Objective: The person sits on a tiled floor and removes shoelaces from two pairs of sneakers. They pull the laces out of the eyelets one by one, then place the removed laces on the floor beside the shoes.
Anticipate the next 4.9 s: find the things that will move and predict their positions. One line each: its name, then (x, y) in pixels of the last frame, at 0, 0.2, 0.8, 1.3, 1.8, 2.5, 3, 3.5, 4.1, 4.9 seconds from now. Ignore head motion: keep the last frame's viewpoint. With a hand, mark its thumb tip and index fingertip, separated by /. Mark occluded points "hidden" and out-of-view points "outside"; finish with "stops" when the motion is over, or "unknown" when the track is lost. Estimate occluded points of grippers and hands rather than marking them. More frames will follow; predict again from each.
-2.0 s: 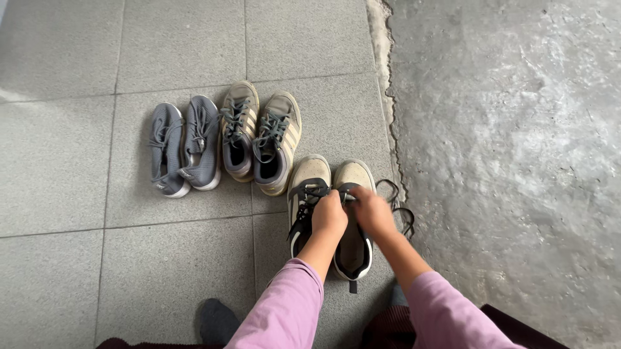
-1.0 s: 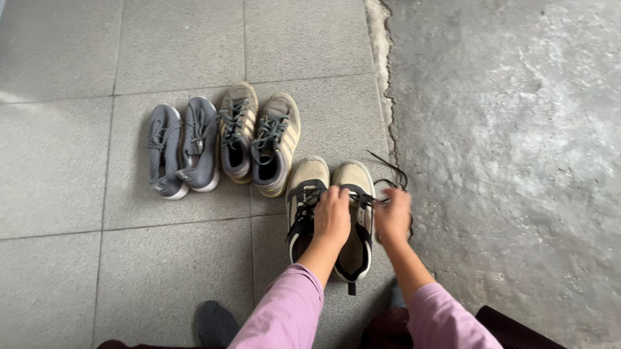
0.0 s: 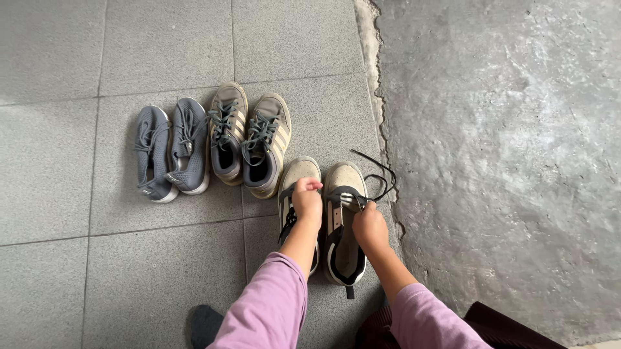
black shoelace: (378, 191) (378, 193) (372, 199) (376, 197) (368, 199) (365, 198) (366, 199) (368, 182) (361, 192) (361, 186)
left hand: (319, 190)/(318, 179) (341, 198)/(349, 190) (276, 186)/(281, 186) (354, 205)/(354, 205) (303, 193)/(304, 195) (309, 189)/(312, 191) (289, 168)/(290, 169) (339, 216)/(328, 201) (339, 207)/(325, 199) (335, 207)/(320, 201)
right hand: (362, 213)/(368, 213) (358, 213)/(364, 212) (357, 210)/(364, 213) (358, 210)/(364, 211) (357, 210)/(363, 213) (357, 214)/(367, 205) (355, 213)/(362, 208) (345, 202)/(342, 197) (363, 197)/(356, 197) (340, 204)/(344, 204)

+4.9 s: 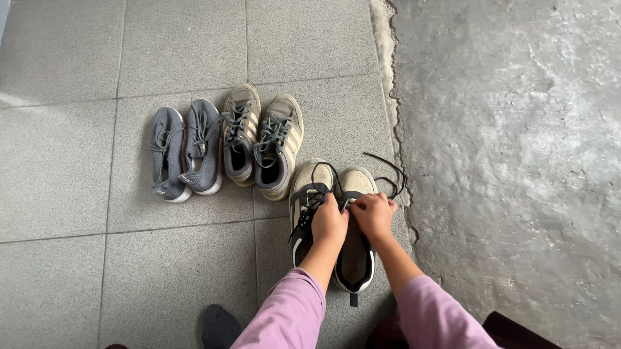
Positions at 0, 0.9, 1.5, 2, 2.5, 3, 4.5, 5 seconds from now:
black shoelace: (374, 189) (375, 188) (384, 194) (386, 197) (386, 190) (379, 188) (387, 175) (386, 184)
left hand: (347, 209)/(332, 203) (347, 211)/(333, 204) (348, 212)/(331, 202) (348, 211)/(335, 195) (334, 204)/(336, 199) (341, 195)/(336, 188) (366, 221)/(365, 212) (357, 213)/(357, 219)
right hand: (352, 207)/(357, 206) (359, 202)/(362, 199) (357, 206)/(358, 195) (407, 195)/(411, 197) (352, 205)/(356, 204) (374, 201)/(377, 204) (366, 185)/(367, 182) (356, 228)/(362, 224)

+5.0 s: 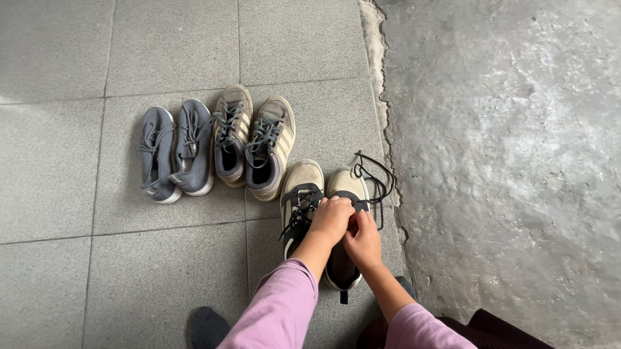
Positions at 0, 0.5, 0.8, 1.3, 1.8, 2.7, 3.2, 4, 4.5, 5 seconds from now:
black shoelace: (376, 184) (375, 185) (374, 184) (349, 189) (358, 178) (352, 189) (364, 188) (362, 185) (352, 179) (368, 177)
left hand: (349, 213)/(348, 219) (347, 206)/(344, 195) (352, 201)/(348, 199) (276, 172)/(284, 175) (356, 206)/(356, 205) (314, 173)/(312, 180) (357, 211)/(346, 190) (345, 203)/(345, 207) (327, 183)/(330, 182) (341, 180)/(334, 178)
right hand: (347, 228)/(353, 224) (355, 213)/(363, 214) (357, 211)/(366, 207) (359, 207)/(363, 212) (361, 213)/(362, 214) (360, 208)/(366, 212) (357, 210)/(364, 211) (360, 209)/(363, 211) (359, 209)/(364, 210) (357, 210)/(367, 197)

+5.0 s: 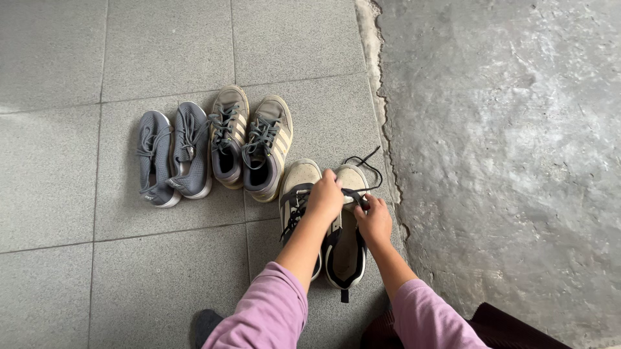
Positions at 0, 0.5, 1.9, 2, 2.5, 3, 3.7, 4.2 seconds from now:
black shoelace: (295, 215) (295, 215) (288, 224) (286, 226) (287, 233) (286, 234) (294, 230) (290, 230)
left hand: (339, 179)/(333, 177) (346, 201)/(342, 200) (299, 220)/(297, 213) (300, 221)/(297, 211) (301, 223)/(301, 216) (299, 223)/(300, 219) (309, 219)/(310, 213) (305, 218)/(306, 216)
right hand: (357, 209)/(367, 195) (359, 207)/(361, 201) (307, 220)/(310, 210) (307, 220)/(307, 211) (310, 221)/(308, 218) (310, 227)/(312, 222) (318, 219)/(316, 215) (312, 221)/(313, 217)

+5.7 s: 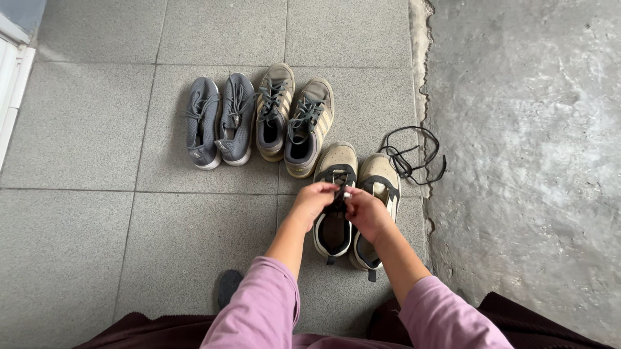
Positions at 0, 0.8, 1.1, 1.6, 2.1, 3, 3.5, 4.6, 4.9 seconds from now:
left hand: (335, 196)/(338, 188) (336, 196)/(337, 196) (340, 194)/(340, 192) (341, 194)/(342, 194) (339, 195)/(337, 192) (337, 196)/(338, 195) (338, 203)/(335, 200) (336, 194)/(338, 191) (336, 195)/(338, 192)
right hand: (349, 199)/(346, 193) (346, 199)/(345, 196) (349, 195)/(348, 196) (351, 196)/(348, 194) (347, 193)/(347, 195) (350, 195)/(352, 191) (344, 205)/(345, 204) (350, 191)/(358, 185) (350, 195)/(347, 196)

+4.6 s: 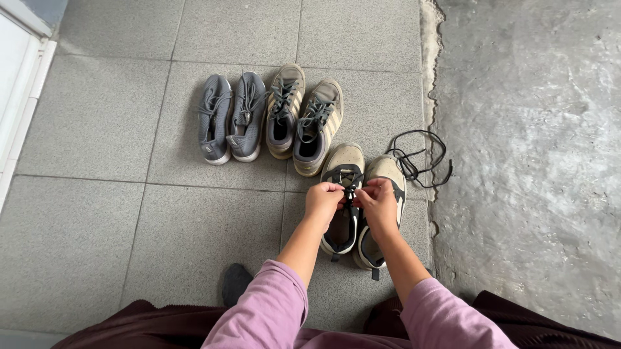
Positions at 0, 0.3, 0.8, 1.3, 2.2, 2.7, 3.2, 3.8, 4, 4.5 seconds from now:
left hand: (343, 193)/(345, 190) (343, 194)/(345, 191) (341, 191)/(342, 190) (337, 199)/(342, 199) (342, 171)/(343, 152) (325, 187)/(320, 166) (341, 212)/(347, 202) (302, 179)/(303, 180) (328, 190)/(319, 191) (342, 202)/(344, 204)
right hand: (358, 190)/(365, 185) (357, 194)/(354, 195) (368, 192)/(365, 193) (366, 192)/(366, 200) (347, 203)/(353, 196) (375, 183)/(374, 186) (350, 212)/(359, 197) (358, 214)/(371, 202) stops

